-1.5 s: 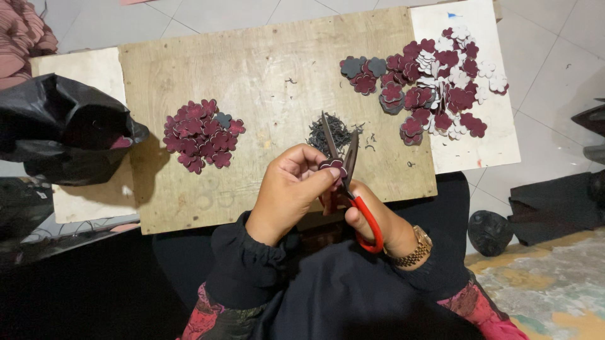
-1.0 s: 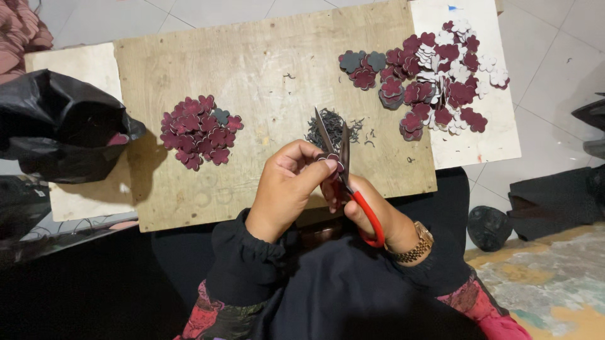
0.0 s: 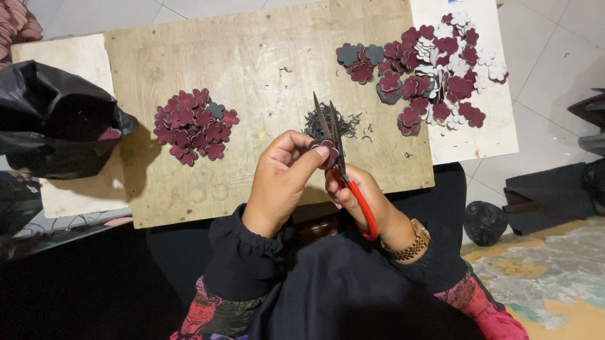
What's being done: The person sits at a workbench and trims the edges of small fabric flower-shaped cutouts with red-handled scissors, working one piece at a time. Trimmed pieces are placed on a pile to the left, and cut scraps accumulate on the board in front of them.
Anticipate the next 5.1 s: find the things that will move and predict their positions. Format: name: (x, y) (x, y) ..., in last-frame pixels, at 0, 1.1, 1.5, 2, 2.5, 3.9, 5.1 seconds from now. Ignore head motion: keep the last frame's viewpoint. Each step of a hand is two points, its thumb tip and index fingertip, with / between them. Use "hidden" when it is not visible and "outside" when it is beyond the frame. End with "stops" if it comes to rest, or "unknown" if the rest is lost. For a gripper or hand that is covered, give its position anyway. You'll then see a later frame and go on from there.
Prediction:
maroon fabric flower cutout: (324, 153) (307, 137) (306, 137) (314, 139) (309, 138) (314, 142) (333, 155)
left hand: (320, 151)/(319, 151) (312, 140)/(309, 132) (307, 141)/(308, 131) (316, 145)/(311, 134) (309, 143)/(299, 120) (312, 149)/(293, 128) (331, 159)/(329, 163)
right hand: (344, 195)/(333, 191) (332, 183)/(332, 190) (332, 186)/(330, 190) (338, 195)/(327, 189) (335, 196)/(329, 194) (340, 201)/(328, 195) (352, 201)/(330, 188)

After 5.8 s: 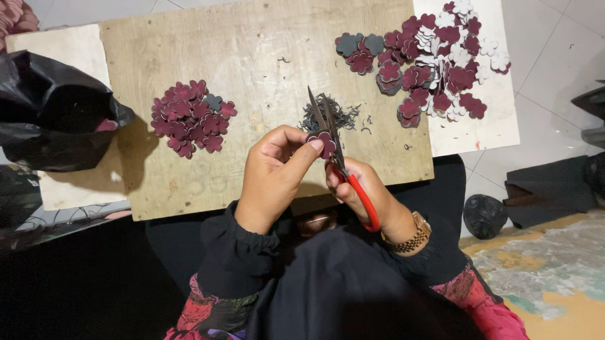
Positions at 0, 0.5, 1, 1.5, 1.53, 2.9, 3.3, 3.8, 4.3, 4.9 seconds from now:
maroon fabric flower cutout: (321, 144) (312, 141) (304, 135) (313, 138) (313, 138) (307, 133) (304, 134) (313, 142) (324, 148) (322, 149)
left hand: (317, 145)/(315, 146) (307, 139)/(307, 138) (305, 137)/(305, 131) (313, 139)/(313, 134) (313, 139)/(313, 134) (308, 138)/(298, 124) (300, 134)/(293, 126) (306, 140)/(305, 136) (319, 150)/(313, 136) (320, 151)/(310, 142)
right hand: (342, 190)/(335, 186) (337, 188)/(335, 189) (333, 182)/(333, 189) (338, 190)/(327, 187) (338, 190)/(327, 187) (337, 192)/(331, 191) (333, 190)/(332, 193) (341, 199)/(326, 191) (349, 198)/(320, 183) (345, 201)/(322, 184)

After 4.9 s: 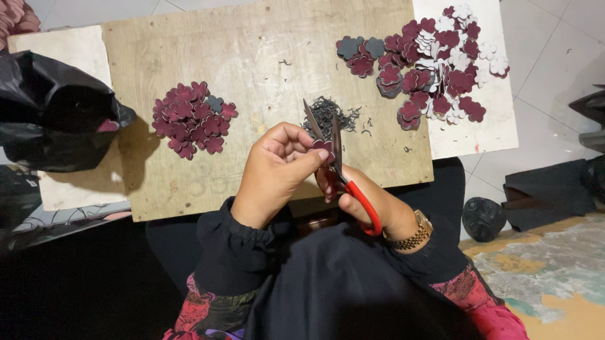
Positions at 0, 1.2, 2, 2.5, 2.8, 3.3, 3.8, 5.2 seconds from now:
red-handled scissors: (338, 175) (339, 168) (336, 168) (334, 170) (332, 170) (335, 169) (381, 139) (395, 138)
maroon fabric flower cutout: (322, 151) (323, 151) (316, 152) (308, 148) (303, 146) (297, 140) (304, 131) hidden
left hand: (321, 153)/(311, 144) (320, 149)/(321, 144) (313, 146)/(315, 144) (306, 144)/(307, 139) (303, 142)/(303, 138) (299, 142)/(294, 129) (294, 142)/(292, 120) outside
right hand: (346, 203)/(323, 186) (342, 191)/(326, 185) (340, 196)/(332, 190) (335, 192)/(334, 194) (329, 188)/(332, 194) (330, 185)/(333, 192) (383, 147)/(372, 158) (387, 138)/(374, 151)

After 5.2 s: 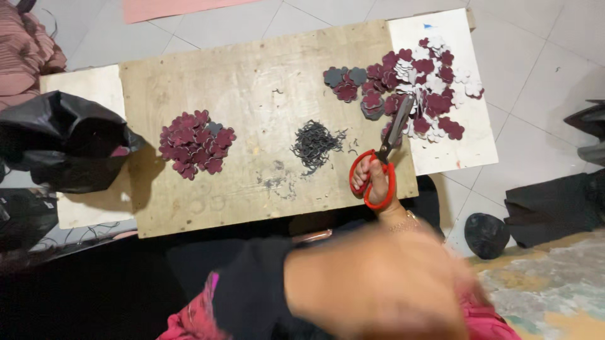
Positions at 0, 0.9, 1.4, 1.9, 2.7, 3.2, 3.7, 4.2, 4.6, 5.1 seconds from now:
red-handled scissors: (383, 155) (374, 151) (361, 155) (328, 188) (294, 140) (322, 181) (318, 185) stops
maroon fabric flower cutout with dark backing: hidden (349, 92) (324, 130) (300, 157) (256, 144) (284, 146) (297, 147) (298, 149) (295, 155) (302, 161)
left hand: outside (354, 94)/(346, 87) (317, 133)/(314, 119) (291, 165)/(282, 140) (268, 144)/(262, 137) (276, 154)/(271, 153) (291, 158)/(282, 155) (291, 158)/(284, 155) (290, 161)/(283, 157) (298, 167)/(290, 165)
right hand: (375, 156)/(364, 168) (361, 147)/(354, 163) (341, 164)/(345, 167) (321, 225)/(306, 191) (278, 175)/(314, 124) (318, 202)/(304, 193) (319, 211)/(307, 205) (324, 210)/(320, 210) (325, 218)/(322, 213) (325, 223)/(316, 210)

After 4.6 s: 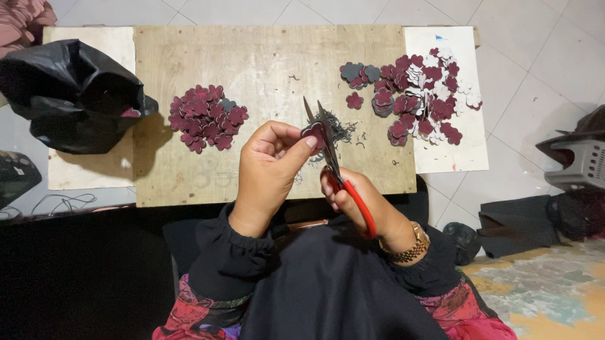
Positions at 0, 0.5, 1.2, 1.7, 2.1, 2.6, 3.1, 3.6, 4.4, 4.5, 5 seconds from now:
red-handled scissors: (335, 169) (335, 171) (338, 180) (339, 179) (337, 173) (337, 170) (337, 168) (333, 173) (327, 181) stops
maroon fabric flower cutout with dark backing: (315, 136) (320, 143) (325, 155) (326, 158) (325, 155) (324, 150) (314, 147) (301, 149) (309, 150) stops
left hand: (309, 141)/(303, 137) (316, 148)/(308, 145) (320, 156)/(317, 153) (325, 161)/(320, 164) (323, 156)/(318, 163) (321, 152)/(318, 152) (311, 148)/(312, 142) (295, 149)/(296, 143) (308, 154)/(292, 134) stops
right hand: (340, 197)/(330, 196) (341, 201)/(325, 193) (347, 208)/(323, 199) (352, 204)/(326, 198) (343, 199)/(326, 195) (341, 193)/(327, 194) (337, 185)/(332, 195) (335, 194)/(317, 190) (332, 208)/(312, 194) (330, 208)/(313, 195) (331, 203)/(322, 203)

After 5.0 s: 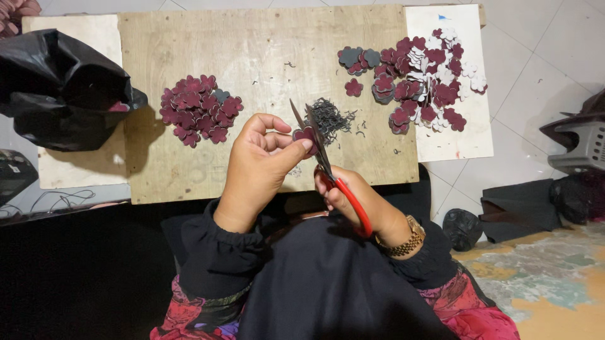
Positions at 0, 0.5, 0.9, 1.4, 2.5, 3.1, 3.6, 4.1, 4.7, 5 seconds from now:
red-handled scissors: (325, 170) (330, 173) (335, 170) (334, 168) (333, 164) (331, 167) (333, 163) (333, 161) (324, 171) (324, 172)
maroon fabric flower cutout with dark backing: (304, 140) (314, 149) (323, 149) (322, 151) (315, 143) (313, 145) (318, 144) (299, 139) (303, 132) (304, 136)
left hand: (304, 143)/(288, 128) (310, 150)/(308, 148) (317, 149)/(317, 148) (320, 152)/(316, 157) (310, 142)/(308, 146) (309, 143)/(308, 146) (312, 141)/(309, 146) (296, 139)/(296, 133) (296, 138)/(299, 130) (298, 141)/(298, 136)
right hand: (332, 195)/(322, 194) (339, 200)/(318, 192) (347, 195)/(320, 191) (340, 193)/(322, 190) (338, 186)/(327, 191) (337, 190)/(321, 192) (337, 184)/(324, 189) (333, 182)/(324, 188) (322, 199)/(313, 190) (326, 199)/(313, 188)

